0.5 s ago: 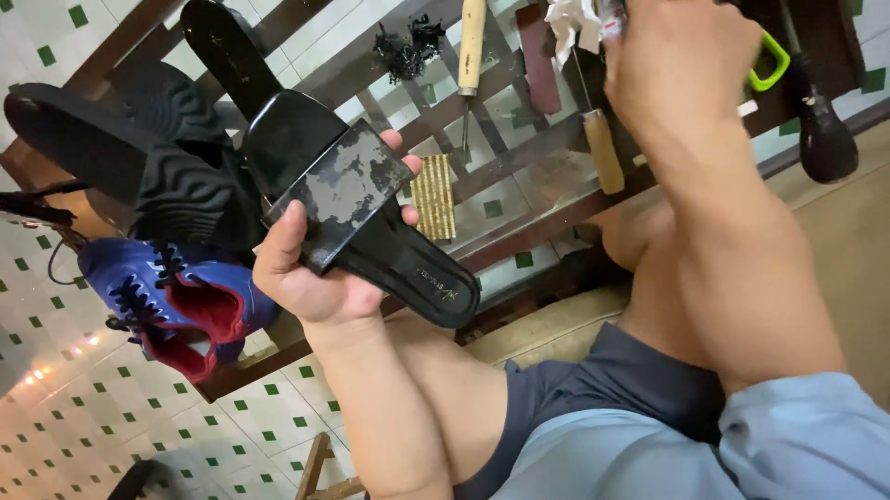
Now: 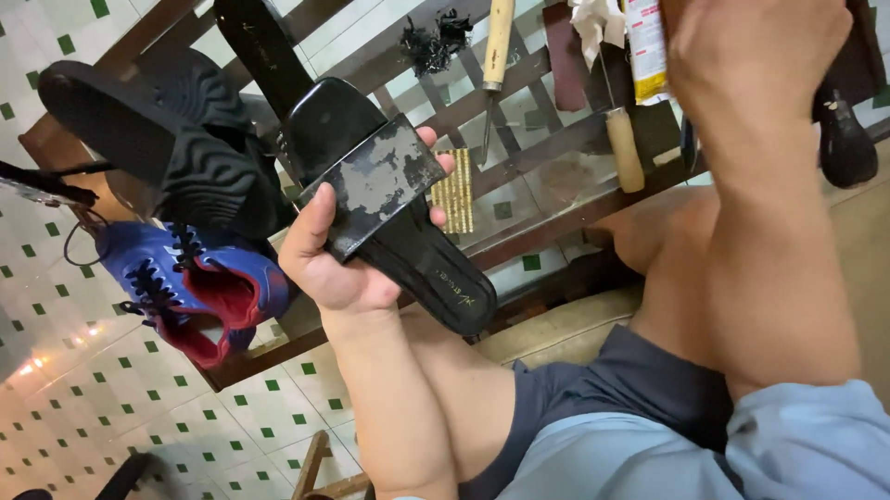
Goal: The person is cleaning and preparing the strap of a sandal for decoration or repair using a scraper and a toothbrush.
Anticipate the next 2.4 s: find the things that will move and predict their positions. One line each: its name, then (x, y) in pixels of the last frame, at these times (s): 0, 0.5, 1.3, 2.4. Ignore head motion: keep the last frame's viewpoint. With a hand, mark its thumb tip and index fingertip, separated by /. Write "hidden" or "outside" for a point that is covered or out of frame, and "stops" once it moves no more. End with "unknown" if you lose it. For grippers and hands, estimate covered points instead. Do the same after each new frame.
white toothbrush with blue bristles: hidden (565, 28) (455, 128) (414, 150)
left hand: (329, 190)/(389, 125) (326, 188)/(398, 124) (324, 159)/(405, 119) (294, 174)/(367, 130)
right hand: outside/(729, 18) (557, 40)/(591, 75) (485, 146)/(469, 132) (489, 170)/(432, 134)

